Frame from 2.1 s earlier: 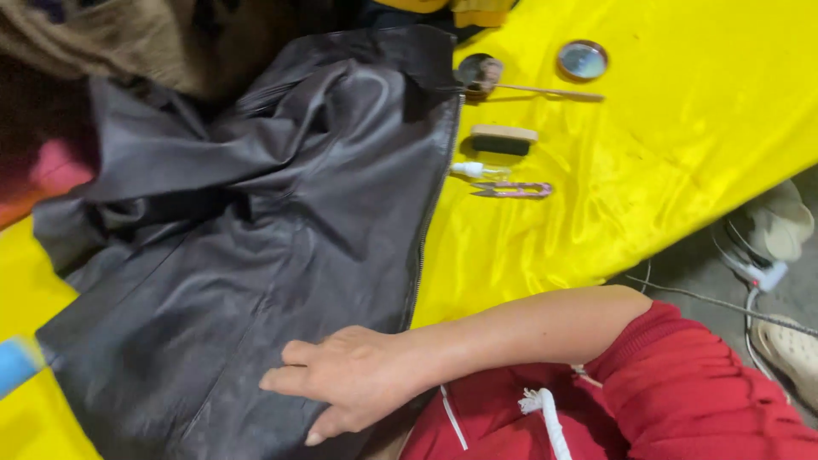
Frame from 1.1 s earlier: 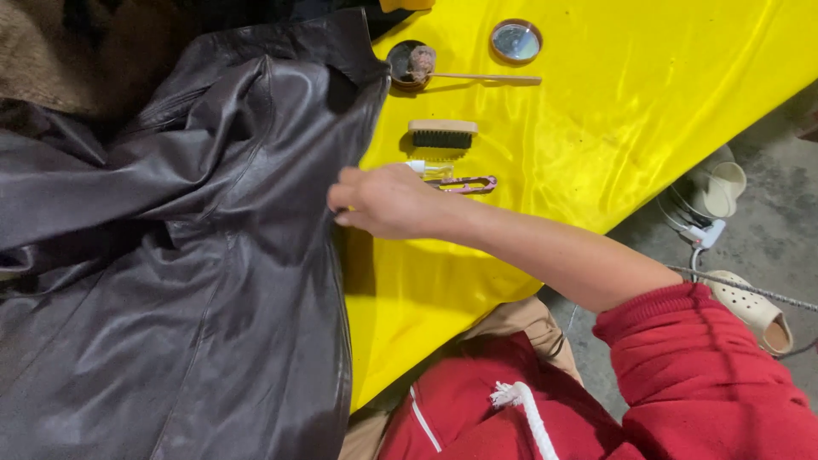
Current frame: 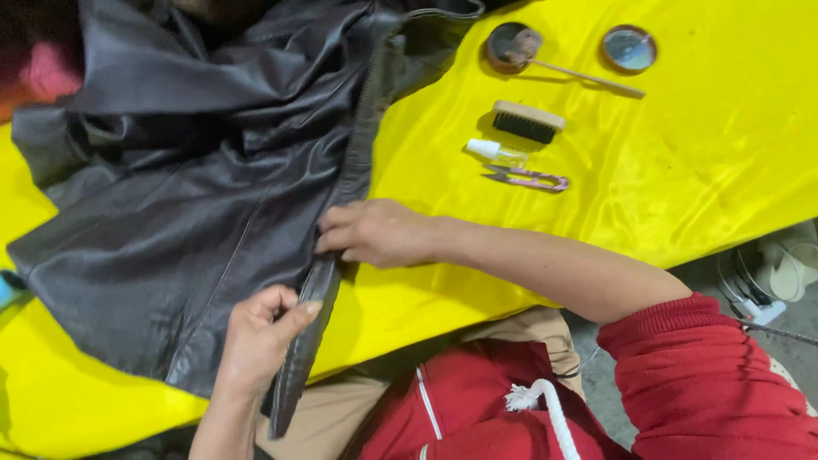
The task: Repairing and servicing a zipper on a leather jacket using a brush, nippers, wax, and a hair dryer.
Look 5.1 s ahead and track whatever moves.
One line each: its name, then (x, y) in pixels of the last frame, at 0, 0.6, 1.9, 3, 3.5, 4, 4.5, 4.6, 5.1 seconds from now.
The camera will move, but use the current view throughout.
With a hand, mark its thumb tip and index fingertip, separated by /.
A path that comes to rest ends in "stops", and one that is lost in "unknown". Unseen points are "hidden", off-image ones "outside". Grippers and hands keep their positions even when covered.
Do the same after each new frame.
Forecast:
dark leather jacket: (224, 160) (211, 176) (233, 170) (214, 189) (205, 197) (194, 202) (198, 194) stops
pink thread nippers: (528, 179) (528, 179) (516, 192) (506, 207) stops
small clear spray bottle: (497, 153) (497, 153) (497, 153) (487, 143) (341, 269) (289, 248) (318, 264) (307, 273) (364, 207)
left hand: (315, 303)/(292, 320) (255, 353)/(253, 343) (296, 386)/(280, 327) (300, 376)/(261, 316) (301, 373)/(279, 326) (299, 376)/(279, 330) (298, 376)/(277, 328) (298, 376)/(277, 328) (303, 380)/(286, 334)
right hand: (352, 250)/(320, 246) (364, 197)/(352, 201) (526, 191)/(524, 184) (505, 157)/(493, 130) (369, 287)/(322, 253) (314, 269)/(272, 234) (340, 273)/(302, 244) (330, 288)/(289, 253) (389, 216)/(353, 191)

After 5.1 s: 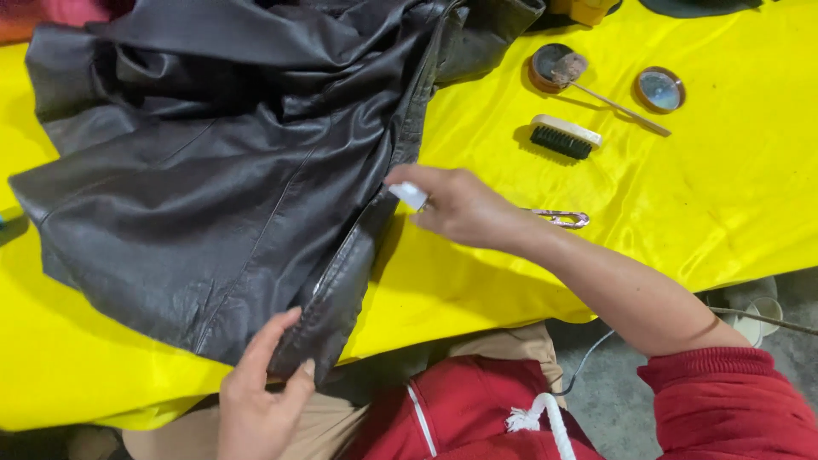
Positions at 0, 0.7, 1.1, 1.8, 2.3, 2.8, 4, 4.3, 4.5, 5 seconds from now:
dark leather jacket: (236, 156) (279, 144) (278, 150) (237, 167) (232, 170) (238, 166) (219, 181) (235, 170) (234, 175) (253, 169)
pink thread nippers: (556, 217) (527, 215) (545, 214) stops
small clear spray bottle: (412, 197) (523, 186) stops
wooden brush with black bristles: (564, 137) (564, 137) (564, 137) (516, 150) (367, 251) (382, 195) (321, 340) (372, 235) (451, 139) (539, 139)
left hand: (312, 369)/(299, 319) (429, 401)/(405, 336) (363, 307)/(352, 273) (340, 329)/(319, 286) (343, 335)/(317, 291) (343, 355)/(313, 326) (310, 377)/(300, 383) (265, 389)/(242, 399) (284, 411)/(267, 409) (338, 348)/(332, 338)
right hand: (424, 211)/(393, 181) (530, 216)/(526, 199) (560, 181)/(555, 161) (501, 168)/(493, 149) (382, 267)/(361, 249) (381, 213)/(367, 190) (345, 336)/(317, 330) (387, 240)/(368, 225) (459, 158)/(444, 144) (418, 231)/(396, 223)

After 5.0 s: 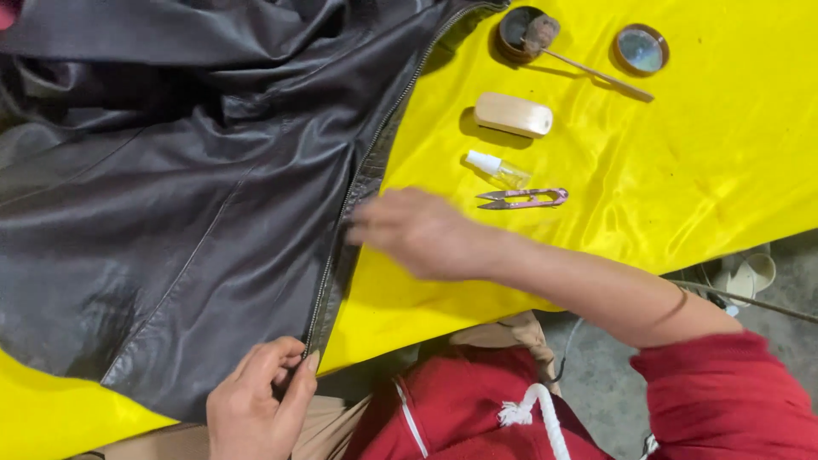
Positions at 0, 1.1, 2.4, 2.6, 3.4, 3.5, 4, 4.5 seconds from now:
dark leather jacket: (192, 179) (202, 172) (205, 162) (211, 154) (260, 134) (258, 134) (235, 143) (259, 135)
pink thread nippers: (524, 198) (524, 198) (524, 198) (524, 198) (524, 198) (524, 198) (524, 198) (511, 185)
left hand: (309, 361)/(302, 351) (325, 293)/(325, 272) (344, 263)/(335, 268) (345, 259)/(337, 261) (352, 211)/(351, 182) (350, 209)/(354, 184) (363, 240)/(366, 188) (361, 243)/(363, 192)
right hand: (386, 228)/(362, 221) (351, 257)/(354, 257) (355, 229)/(367, 213) (350, 233)/(359, 208) (386, 166)/(372, 133) (430, 121)/(429, 103) (510, 179)/(499, 143) (515, 195)/(507, 180)

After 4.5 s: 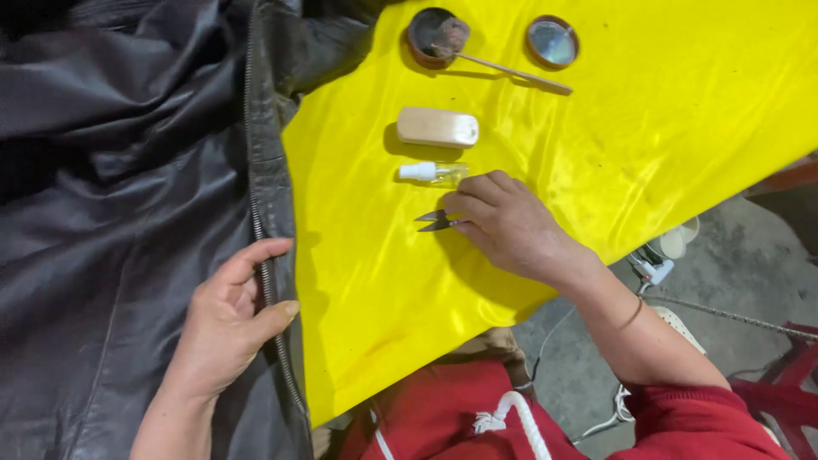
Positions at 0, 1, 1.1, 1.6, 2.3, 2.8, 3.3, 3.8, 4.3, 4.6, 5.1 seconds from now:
dark leather jacket: (141, 211) (131, 219) (128, 218) (105, 227) (85, 233) (123, 219) (104, 212) (96, 223) (115, 212) (144, 202) (115, 197)
small clear spray bottle: (433, 172) (433, 172) (423, 175) (356, 231) (294, 234) (399, 169) (442, 189) stops
left hand: (296, 306)/(288, 247) (296, 309)/(294, 248) (298, 310)/(293, 246) (303, 316)/(292, 238) (299, 317)/(286, 237) (302, 310)/(271, 229) (299, 316)/(242, 214) (279, 288)/(231, 218) (284, 286)/(270, 255) (269, 276)/(271, 278) (277, 271)/(271, 287)
right hand: (455, 224)/(444, 209) (452, 197)/(439, 176) (441, 199)/(425, 174) (361, 242)/(323, 206) (287, 245)/(242, 222) (388, 192)/(368, 160) (275, 270)/(280, 236) (279, 256)/(284, 219) (276, 245)/(277, 204) (276, 260)/(272, 213) (302, 199)/(295, 160)

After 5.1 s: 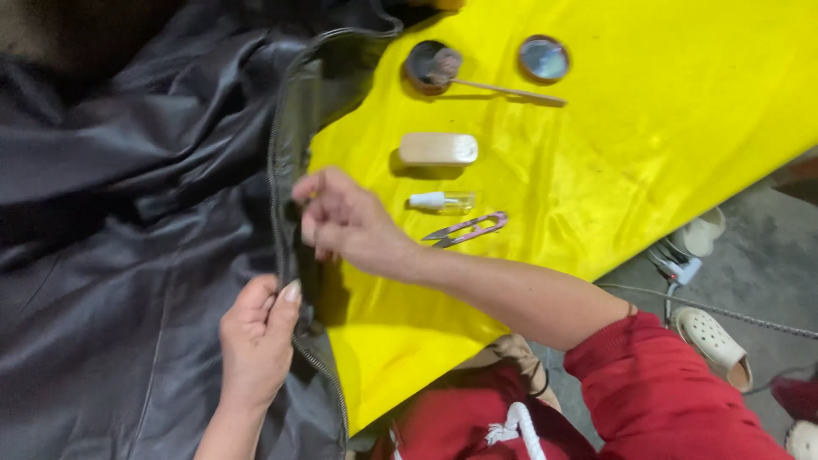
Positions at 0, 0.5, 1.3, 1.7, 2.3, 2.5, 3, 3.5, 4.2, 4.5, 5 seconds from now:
dark leather jacket: (153, 236) (149, 240) (113, 277) (112, 283) (115, 280) (118, 277) (114, 273) (120, 270) (121, 269) (121, 271) (111, 280)
cloth-tipped wax applicator stick: (491, 88) (490, 89) (345, 249) (336, 253) (339, 248) (346, 279) (347, 269) (360, 273) (343, 308) (326, 297) (304, 292)
left hand: (294, 291)/(290, 306) (293, 289)/(270, 253) (309, 305)/(273, 250) (313, 314)/(281, 253) (320, 319)/(285, 250) (318, 323)/(280, 252) (312, 331)/(286, 247) (313, 352)/(304, 264) (312, 321)/(292, 256) (305, 303)/(279, 254) (290, 328)/(254, 262)
right hand: (311, 224)/(303, 191) (466, 87)/(428, 47) (300, 282)/(266, 280) (299, 278)/(264, 286) (301, 281)/(269, 283) (311, 298)/(280, 287) (315, 287)/(290, 273) (319, 314)/(287, 326) (316, 338)/(280, 332) (300, 338)/(287, 284) (297, 317)/(280, 268)

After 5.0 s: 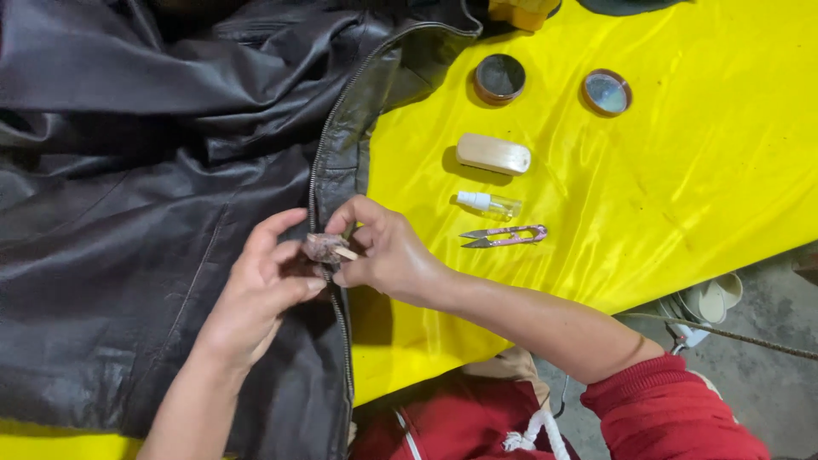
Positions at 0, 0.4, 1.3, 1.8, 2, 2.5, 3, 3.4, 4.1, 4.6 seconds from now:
dark leather jacket: (179, 198) (180, 197) (170, 203) (169, 205) (208, 196) (222, 184) (221, 189) (220, 188) (182, 193) (168, 207)
cloth-tipped wax applicator stick: (345, 253) (337, 241) (389, 285) (388, 261) (407, 252) (533, 82) (517, 88) (512, 90) (476, 125) (393, 254)
left hand: (325, 284)/(303, 215) (326, 300)/(304, 258) (337, 339)/(327, 277) (338, 341)/(326, 278) (333, 342)/(317, 277) (332, 315)/(326, 282) (321, 309)/(324, 281) (324, 312)/(317, 267) (334, 315)/(320, 266) (338, 323)/(325, 265)
right hand: (333, 275)/(328, 226) (322, 269)/(326, 224) (346, 316)/(323, 320) (338, 297)/(320, 300) (363, 276)/(346, 275) (523, 83)/(520, 73) (517, 92)/(524, 75) (527, 93)/(503, 69) (462, 134)/(434, 118) (364, 281)/(334, 279)

